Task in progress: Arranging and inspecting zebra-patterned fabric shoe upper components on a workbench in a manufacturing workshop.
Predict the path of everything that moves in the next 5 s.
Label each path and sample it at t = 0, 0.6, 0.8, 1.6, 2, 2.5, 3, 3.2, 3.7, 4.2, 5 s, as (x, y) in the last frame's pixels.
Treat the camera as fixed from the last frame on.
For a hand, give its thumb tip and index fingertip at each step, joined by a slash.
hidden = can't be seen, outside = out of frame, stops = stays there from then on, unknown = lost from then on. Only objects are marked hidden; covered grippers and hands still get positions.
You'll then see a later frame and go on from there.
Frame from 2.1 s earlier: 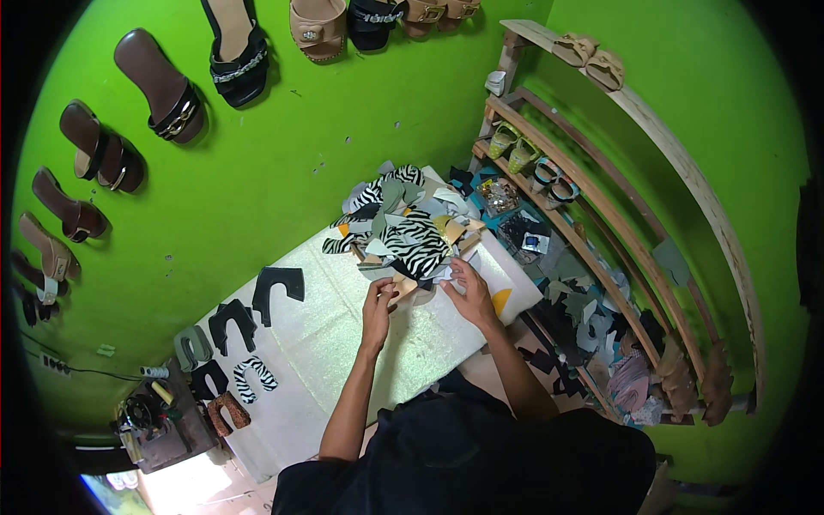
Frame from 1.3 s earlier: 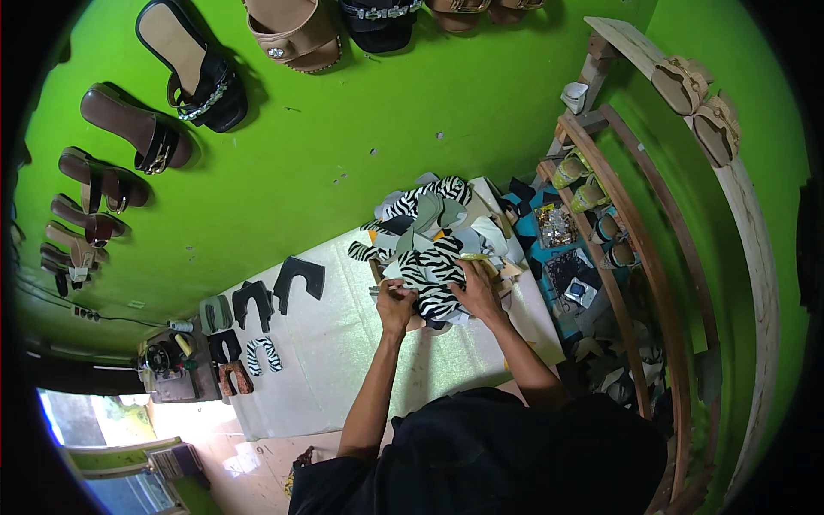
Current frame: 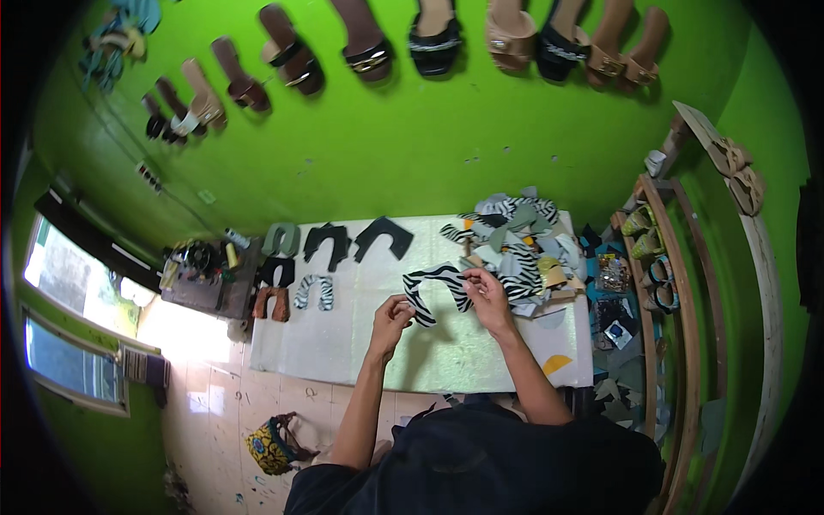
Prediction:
zebra-patterned U-shaped shoe upper: (439, 274) (317, 335) (306, 335) (297, 285) (310, 277) (322, 280) (330, 283) (331, 284) (329, 283) (319, 280) (319, 280)
left hand: (411, 308)/(411, 300) (308, 366)/(306, 356) (298, 366)/(297, 355) (283, 323)/(284, 310) (290, 302)/(294, 293) (303, 302)/(308, 294) (310, 307)/(314, 296) (313, 311)/(315, 298) (309, 311)/(312, 299) (290, 282)/(300, 276) (372, 350)/(387, 344)
right hand: (463, 285)/(461, 278) (354, 352)/(346, 340) (340, 355)/(331, 339) (321, 314)/(312, 299) (328, 307)/(324, 290) (338, 304)/(336, 291) (342, 305)/(342, 294) (341, 307)/(343, 295) (339, 307)/(343, 294) (322, 300)/(336, 291) (409, 386)/(430, 379)

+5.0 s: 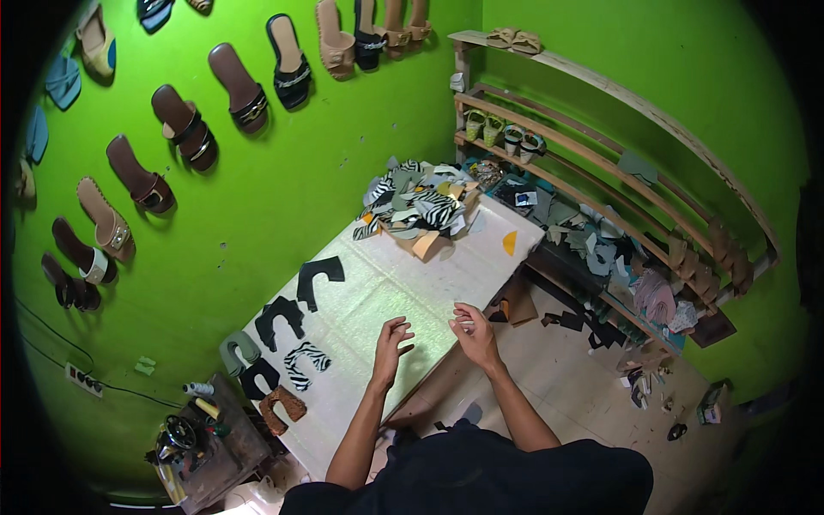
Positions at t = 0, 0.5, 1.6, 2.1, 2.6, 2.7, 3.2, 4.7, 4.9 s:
zebra-patterned U-shaped shoe upper: (435, 210) (435, 210) (435, 210) (430, 208) (433, 193) (433, 194) (414, 217) (321, 376) (306, 372)
left hand: (401, 328)/(404, 320) (453, 291)/(453, 284) (422, 231)/(420, 231) (439, 228)/(430, 220) (419, 199)/(412, 202) (413, 196)/(410, 199) (381, 254)/(386, 263) (338, 414)/(323, 406) (324, 412)/(309, 401)
right hand: (451, 323)/(457, 306) (500, 291)/(503, 275) (457, 218)/(455, 206) (444, 215)/(441, 204) (436, 192)/(432, 180) (434, 200)/(428, 184) (424, 216)/(422, 217) (356, 365)/(330, 358) (345, 367)/(319, 358)

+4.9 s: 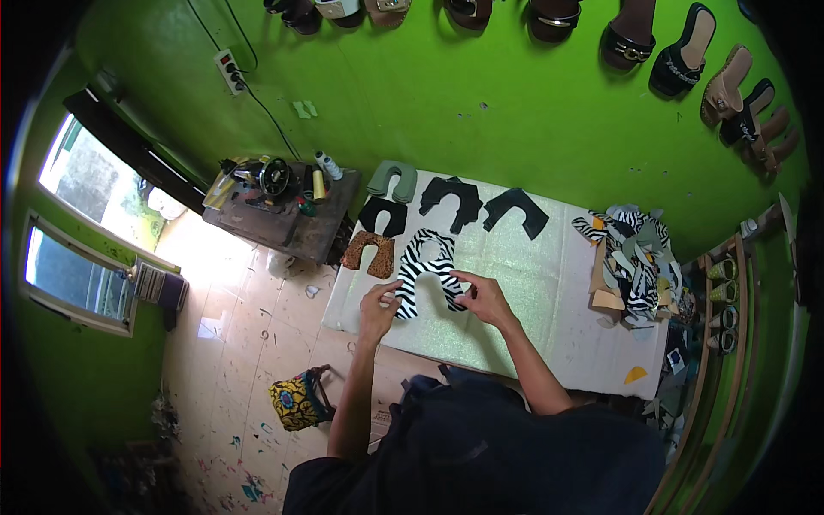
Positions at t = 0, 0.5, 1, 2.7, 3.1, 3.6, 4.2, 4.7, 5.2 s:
zebra-patterned U-shaped shoe upper: (429, 267) (430, 247) (434, 241) stops
left hand: (399, 303)/(401, 284) (393, 275)/(403, 257) (398, 263)/(410, 250) (408, 254)/(413, 242) (409, 239)/(420, 237) (486, 295)/(494, 290) (575, 353)/(580, 344) (614, 322)/(615, 315) (621, 304)/(625, 295)
right hand: (458, 301)/(452, 272) (454, 284)/(451, 257) (445, 282)/(447, 258) (455, 267)/(459, 251) (465, 269)/(475, 255) (529, 337)/(541, 326) (602, 388)/(611, 378) (638, 354)/(645, 347) (643, 318)/(650, 307)

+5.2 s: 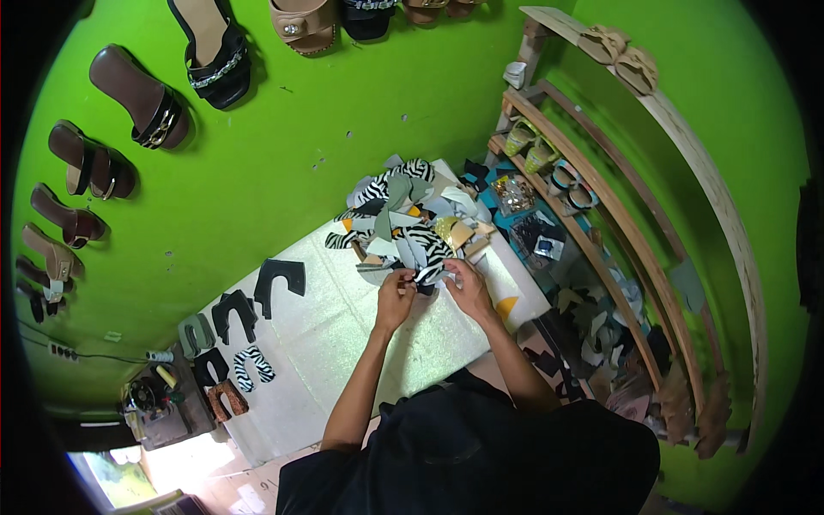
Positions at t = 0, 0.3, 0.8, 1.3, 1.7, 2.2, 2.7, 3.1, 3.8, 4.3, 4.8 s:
zebra-patterned U-shaped shoe upper: (430, 252) (427, 255) (430, 252) (422, 251) (414, 262) (399, 283) (346, 330) (304, 401) (251, 411) (243, 384) (246, 361)
left hand: (413, 286)/(413, 273) (427, 284)/(421, 268) (419, 256)/(409, 248) (396, 245)/(394, 246) (361, 269)/(381, 272) (393, 313)/(393, 305) (340, 375)/(334, 373) (310, 439)/(299, 431) (263, 449)/(254, 437) (245, 420)/(239, 407) (242, 393)/(237, 378)
right hand: (447, 279)/(447, 262) (441, 268)/(441, 250) (447, 245)/(449, 229) (427, 264)/(424, 250) (432, 271)/(427, 268) (422, 292)/(415, 286) (383, 338)/(374, 324) (348, 411)/(327, 403) (283, 420)/(263, 409) (266, 399)/(250, 386) (269, 384)/(255, 367)

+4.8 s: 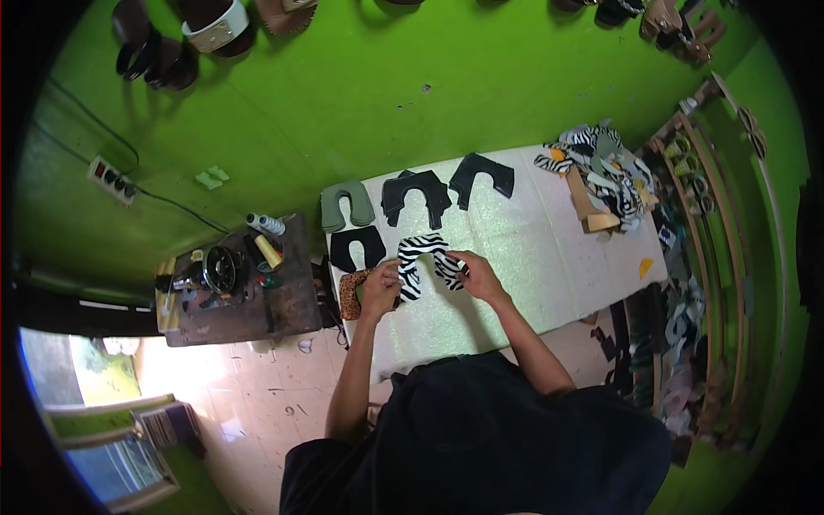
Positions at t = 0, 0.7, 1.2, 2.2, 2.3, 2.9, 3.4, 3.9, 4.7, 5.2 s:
left hand: (400, 286)/(401, 266) (397, 273)/(401, 255) (406, 279)/(403, 256) (398, 266)/(401, 254) (417, 267)/(418, 255) (529, 292)/(530, 282) (600, 307)/(600, 295) (623, 270)/(622, 261) (620, 213)/(617, 204) (624, 197)/(622, 195)
right hand: (458, 277)/(447, 254) (444, 265)/(436, 246) (443, 269)/(439, 250) (458, 266)/(465, 251) (473, 272)/(480, 257) (567, 309)/(572, 298) (623, 318)/(625, 308) (644, 283)/(646, 273) (629, 215)/(628, 207) (635, 201)/(634, 193)

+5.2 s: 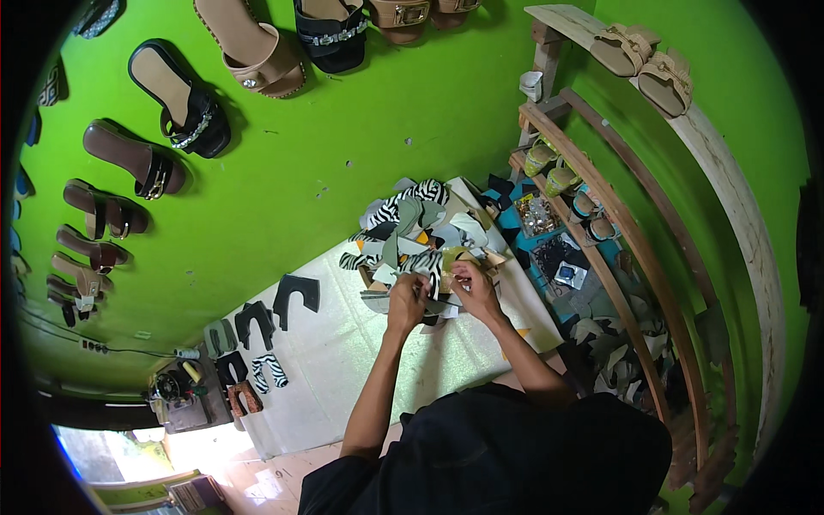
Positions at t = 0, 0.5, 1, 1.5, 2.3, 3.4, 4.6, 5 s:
zebra-patterned U-shaped shoe upper: (425, 269) (415, 290) (415, 312) (383, 329) (292, 434) (242, 389) (268, 362) (272, 360)
left hand: (424, 287)/(421, 284) (391, 287)/(397, 294) (397, 319)/(403, 315) (370, 364)/(356, 350) (304, 458)/(294, 446) (250, 415)/(243, 402) (264, 383)/(263, 374) (269, 381)/(268, 373)
right hand: (445, 284)/(451, 269) (426, 291)/(425, 279) (427, 308)/(424, 301) (410, 332)/(407, 318) (326, 434)/(306, 427) (271, 398)/(256, 385) (293, 379)/(285, 362) (295, 376)/(288, 361)

